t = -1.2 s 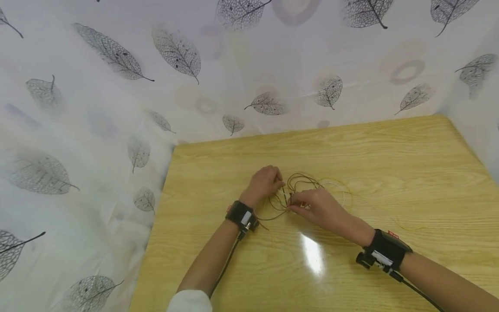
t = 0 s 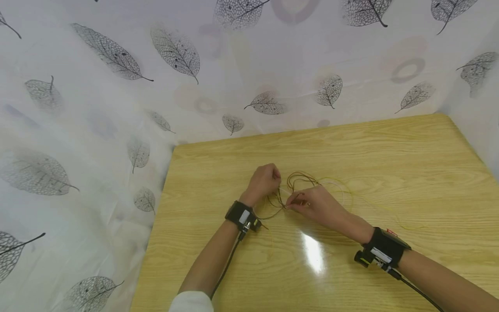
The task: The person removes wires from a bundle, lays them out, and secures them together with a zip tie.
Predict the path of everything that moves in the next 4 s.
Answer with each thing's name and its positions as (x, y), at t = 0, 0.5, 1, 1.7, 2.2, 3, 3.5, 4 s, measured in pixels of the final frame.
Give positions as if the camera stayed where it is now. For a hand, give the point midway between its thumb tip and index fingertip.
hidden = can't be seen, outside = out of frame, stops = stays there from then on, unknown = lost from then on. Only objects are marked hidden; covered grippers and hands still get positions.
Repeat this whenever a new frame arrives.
black zip tie: (284, 206) (284, 208) (287, 213) (289, 217) (291, 220) (283, 206) stops
right hand: (288, 208) (291, 214) (295, 222) (296, 222) (291, 227) (285, 213) (283, 206) (281, 196)

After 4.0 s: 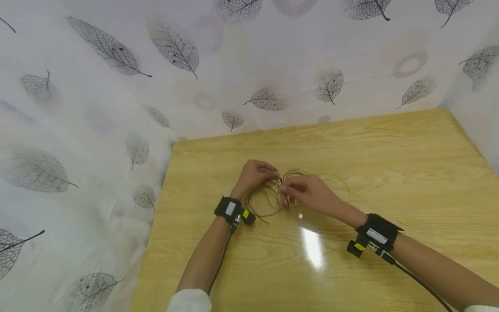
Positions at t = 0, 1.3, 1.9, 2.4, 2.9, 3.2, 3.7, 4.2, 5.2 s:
black zip tie: (286, 205) (282, 201) (282, 201) (285, 201) (286, 200) (287, 200) (282, 193) (282, 159) (288, 146)
bundle of thin brown and yellow wires: (290, 195) (290, 195) (290, 195) (290, 195) (290, 195) (290, 195) (290, 195) (290, 188) (292, 182)
left hand: (277, 173) (278, 169) (279, 169) (277, 169) (277, 170) (279, 172) (278, 176) (279, 185) (281, 191)
right hand: (281, 193) (279, 177) (279, 177) (279, 166) (278, 168) (276, 168) (279, 161) (289, 131) (298, 109)

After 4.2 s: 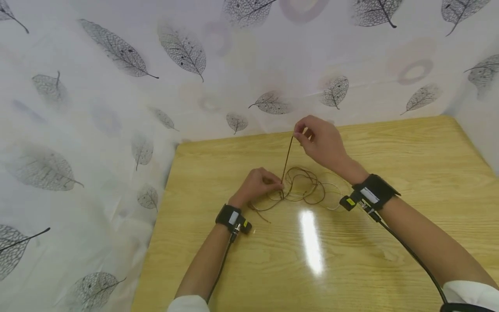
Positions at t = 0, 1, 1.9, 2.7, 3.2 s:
black zip tie: (286, 162) (292, 149) (282, 150) (268, 156) hidden
right hand: (294, 134) (304, 113) (287, 190) (294, 195) unknown

